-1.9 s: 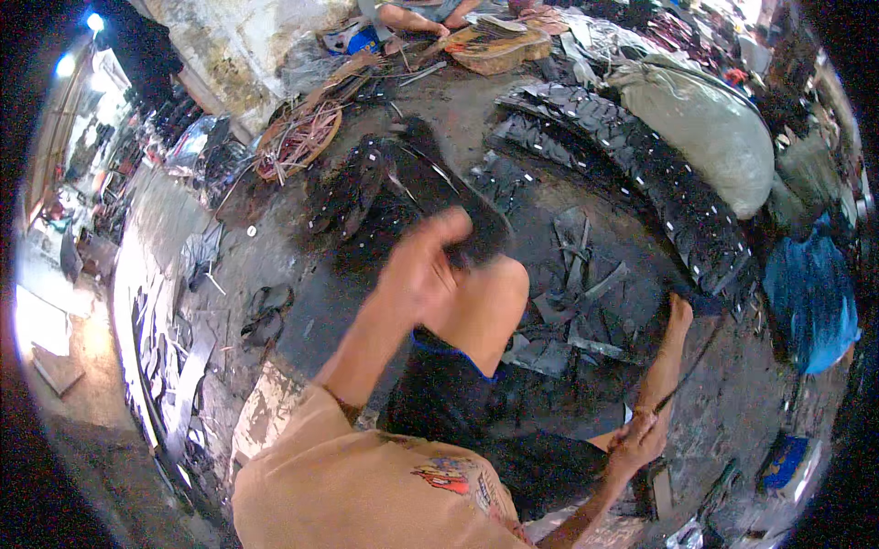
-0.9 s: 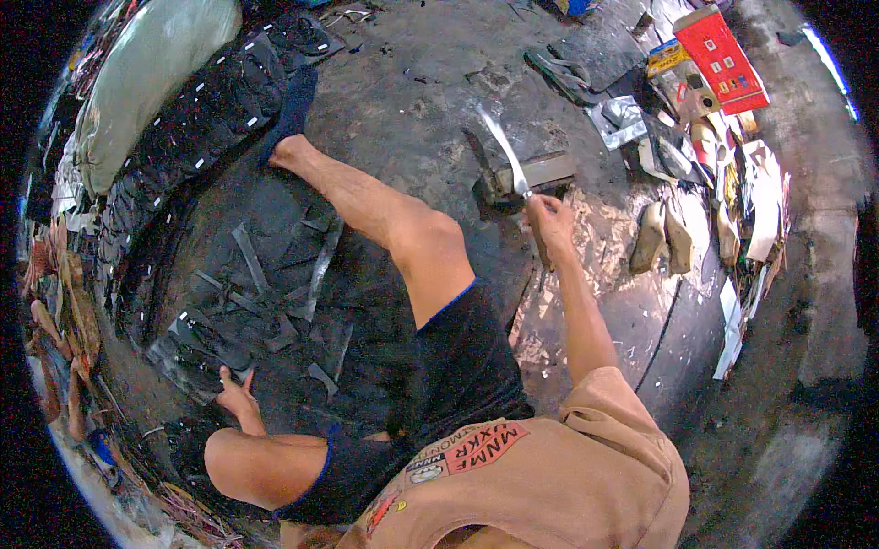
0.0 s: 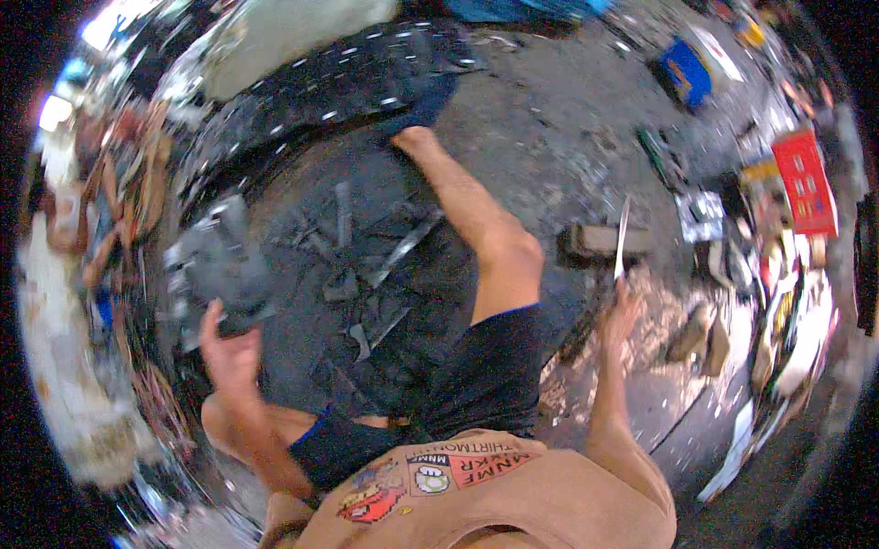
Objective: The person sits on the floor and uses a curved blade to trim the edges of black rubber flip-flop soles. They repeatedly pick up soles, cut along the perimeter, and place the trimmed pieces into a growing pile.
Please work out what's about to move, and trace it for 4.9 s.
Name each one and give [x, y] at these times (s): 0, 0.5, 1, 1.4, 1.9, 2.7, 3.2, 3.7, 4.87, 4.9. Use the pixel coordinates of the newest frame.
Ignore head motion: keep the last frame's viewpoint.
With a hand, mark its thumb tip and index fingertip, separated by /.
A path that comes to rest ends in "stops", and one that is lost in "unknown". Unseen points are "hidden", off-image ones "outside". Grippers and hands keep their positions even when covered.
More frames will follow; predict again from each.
long curved knife: [621, 250] [448, 300] [363, 311] [387, 309] [366, 291] [293, 227] [389, 402] [268, 377] [316, 347] [313, 352]
black flip-flop with white sticker: [203, 281] [315, 307] [321, 313] [323, 313] [318, 311] [332, 391] [315, 463] [307, 450] [262, 368] [263, 371]
black flip-flop with white sticker: [233, 254] [333, 279] [335, 276] [333, 279] [324, 279] [398, 266] stops
left hand: [212, 303]/[220, 291] [320, 311]/[330, 317] [328, 310]/[338, 317] [330, 316]/[340, 320] [323, 322]/[334, 327] [292, 385]/[271, 350] [262, 423]/[270, 398] [289, 417]/[280, 389] [289, 375]/[282, 355] [294, 378]/[287, 358]
right hand: [610, 302]/[620, 281] [450, 319]/[448, 304] [390, 344]/[417, 330] [385, 311]/[392, 304] [341, 311]/[356, 311] [290, 341]/[303, 323] [445, 434]/[450, 426] [316, 364]/[310, 339] [385, 381]/[399, 364] [380, 380]/[394, 363]

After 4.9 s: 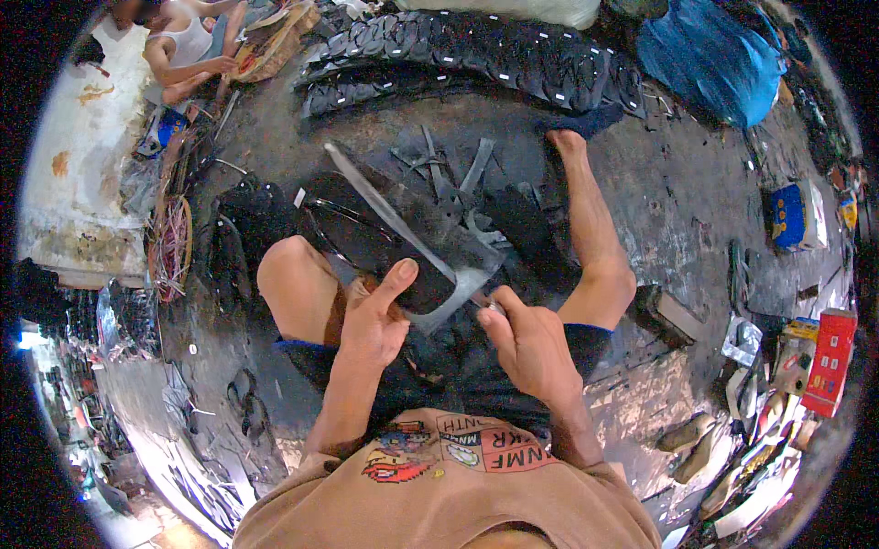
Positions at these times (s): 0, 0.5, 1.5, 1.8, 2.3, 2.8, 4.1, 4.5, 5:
long curved knife: [426, 254] [437, 316] [523, 159] [488, 332] [422, 328] [338, 238] [435, 292] [395, 305] [373, 279]
black flip-flop with white sticker: [371, 240] [379, 251] [412, 253] [369, 342] [381, 361] [393, 346] [383, 291] [364, 298] [372, 304]
left hand: [410, 264]/[405, 243] [378, 244]/[387, 253] [408, 294]/[398, 277] [332, 253]/[347, 241] [361, 293]/[366, 280] [391, 301]/[396, 288] [429, 342]/[412, 301] [370, 316]/[380, 303] [382, 331]/[394, 318]
right hand: [482, 313]/[494, 306] [474, 377]/[485, 369] [442, 232]/[451, 223] [487, 347]/[475, 332] [472, 377]/[477, 367] [397, 254]/[387, 238] [486, 334]/[495, 332] [435, 359]/[437, 357] [425, 319]/[426, 323]

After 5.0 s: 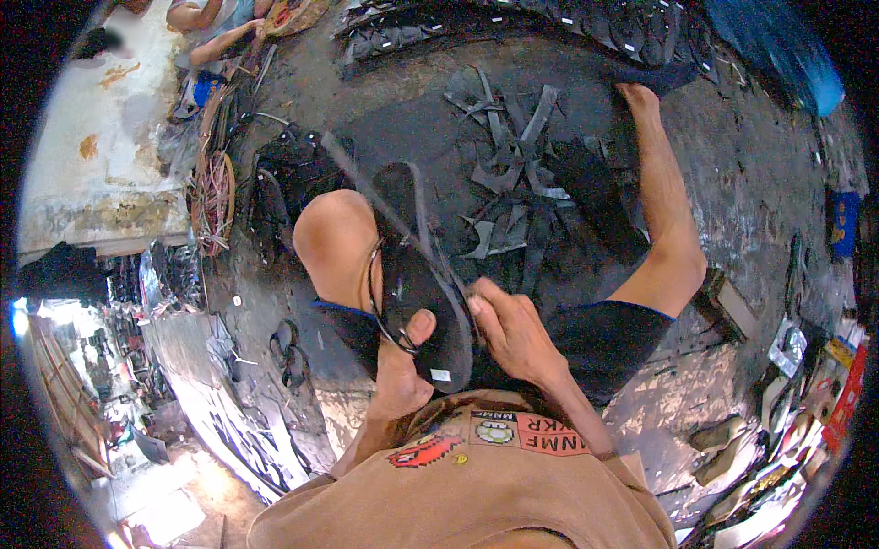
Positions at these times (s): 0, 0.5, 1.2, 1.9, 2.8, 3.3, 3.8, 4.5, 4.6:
long curved knife: [419, 247] [795, 321] [742, 327] [493, 316] [612, 112] [507, 343] [429, 234] [634, 231] [552, 249]
black flip-flop with white sticker: [416, 277] [304, 156] [285, 162] stops
black flip-flop with white sticker: [599, 196] [599, 196] [518, 166] [421, 204] [487, 242] [423, 349] [435, 339] [387, 172] [420, 190]
left hand: [425, 312]/[440, 293] [328, 170]/[355, 151] [552, 214]/[553, 201] [418, 239]/[420, 226] [489, 298]/[473, 255] [401, 255]/[415, 248] [440, 275]/[433, 259] [427, 201]/[426, 187] [448, 211]/[455, 201]
right hand: [475, 296]/[476, 299] [766, 347]/[744, 332] [718, 346]/[698, 335] [525, 376]/[535, 366] [528, 176]/[528, 176] [540, 417]/[541, 399] [511, 279]/[506, 263] [618, 280]/[599, 264] [566, 343]/[567, 324]

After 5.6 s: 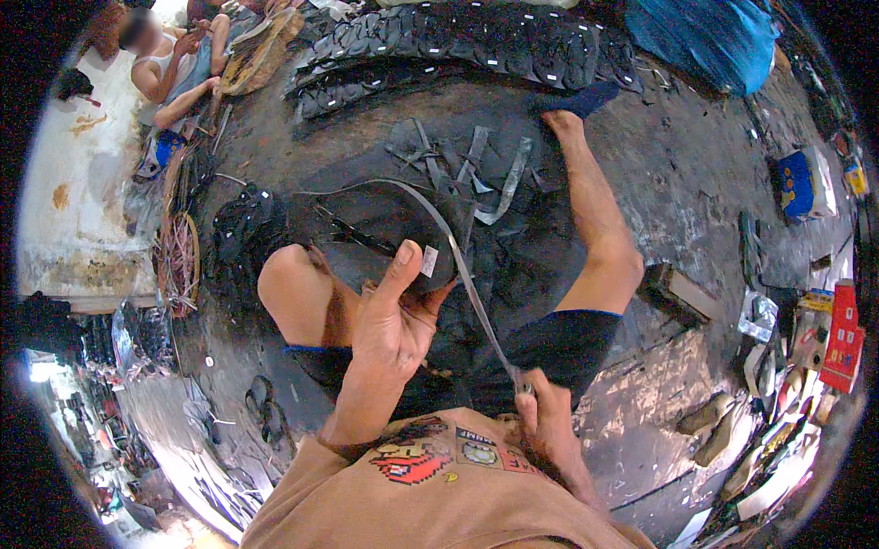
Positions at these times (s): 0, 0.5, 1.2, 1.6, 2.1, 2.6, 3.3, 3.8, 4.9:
long curved knife: [486, 323] [431, 251] [421, 312] [380, 259] [452, 160] [456, 364] [370, 243] [480, 301] [556, 235]
black flip-flop with white sticker: [374, 236] [389, 270] [370, 294] [374, 296] [419, 316] [382, 372] [382, 346] [351, 223] [445, 216]
left hand: [400, 250]/[405, 245] [435, 322]/[404, 277] [390, 330]/[387, 320] [395, 342]/[392, 327] [401, 298]/[379, 268] [352, 286]/[379, 285] [367, 301]/[376, 258] [366, 208]/[378, 197] [453, 298]/[446, 303]
right hand: [519, 389]/[522, 389] [481, 310]/[492, 303] [467, 368]/[476, 349] [419, 297]/[423, 286] [415, 241]/[432, 247] [495, 414]/[502, 403] [437, 256]/[425, 207] [505, 351]/[501, 347] [488, 286]/[489, 287]

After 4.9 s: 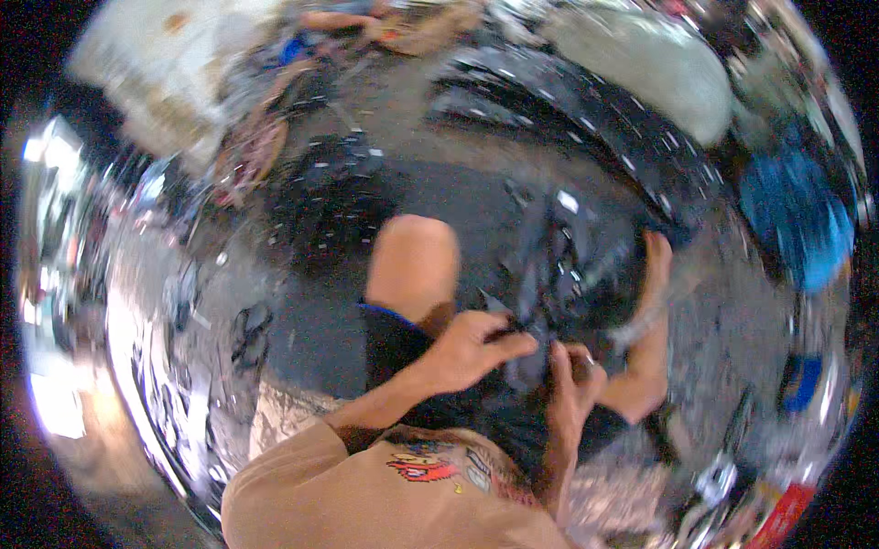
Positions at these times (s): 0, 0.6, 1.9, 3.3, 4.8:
long curved knife: [625, 334] [704, 306] [844, 350] [667, 480] [651, 471]
black flip-flop with white sticker: [552, 274] [349, 172] hidden hidden hidden
long rubber sheet of flip-flops: [604, 107] [604, 107] [636, 171] [690, 296] [674, 290]
left hand: [531, 344]/[516, 344] [403, 220]/[384, 187] [497, 158]/[504, 169] [641, 275]/[660, 236] [602, 261]/[606, 222]
right hand: [553, 348]/[550, 348] [654, 321]/[659, 325] [803, 357]/[806, 345] [651, 475]/[648, 479] [630, 485]/[625, 487]

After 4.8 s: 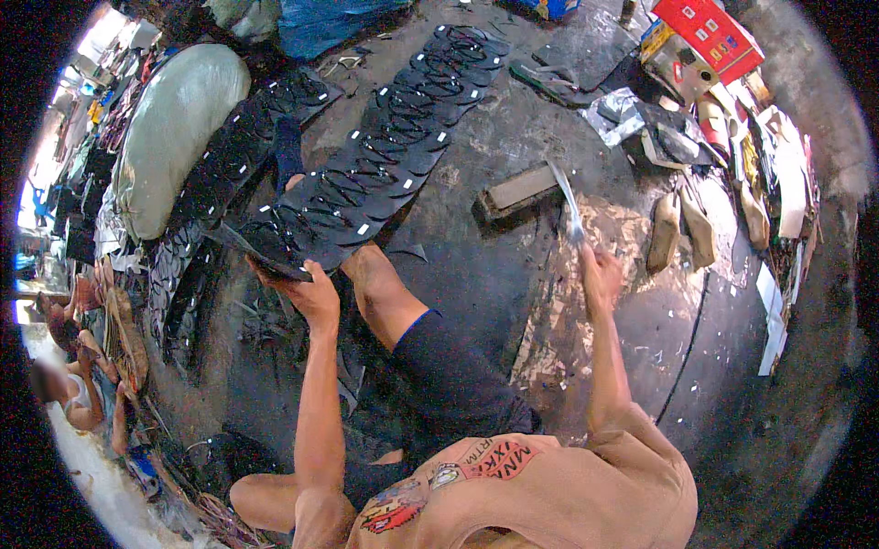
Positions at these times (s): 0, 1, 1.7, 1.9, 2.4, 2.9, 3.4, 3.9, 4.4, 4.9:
long curved knife: [573, 217] [543, 181] [512, 250] [527, 187] [521, 187] [496, 195] [554, 193] [529, 243] [367, 343] [325, 370]
long rubber sheet of flip-flops: [378, 154] hidden [367, 159] [378, 161] [390, 159] [372, 161] [370, 165] [358, 180] [338, 240] [316, 269]
right hand: [581, 248]/[584, 251] [563, 236]/[561, 211] [544, 282]/[544, 259] [533, 230]/[531, 217] [538, 216]/[543, 222] [532, 220]/[537, 224] [566, 244]/[563, 223] [551, 277]/[554, 255] [401, 385]/[410, 382] [355, 399]/[377, 392]

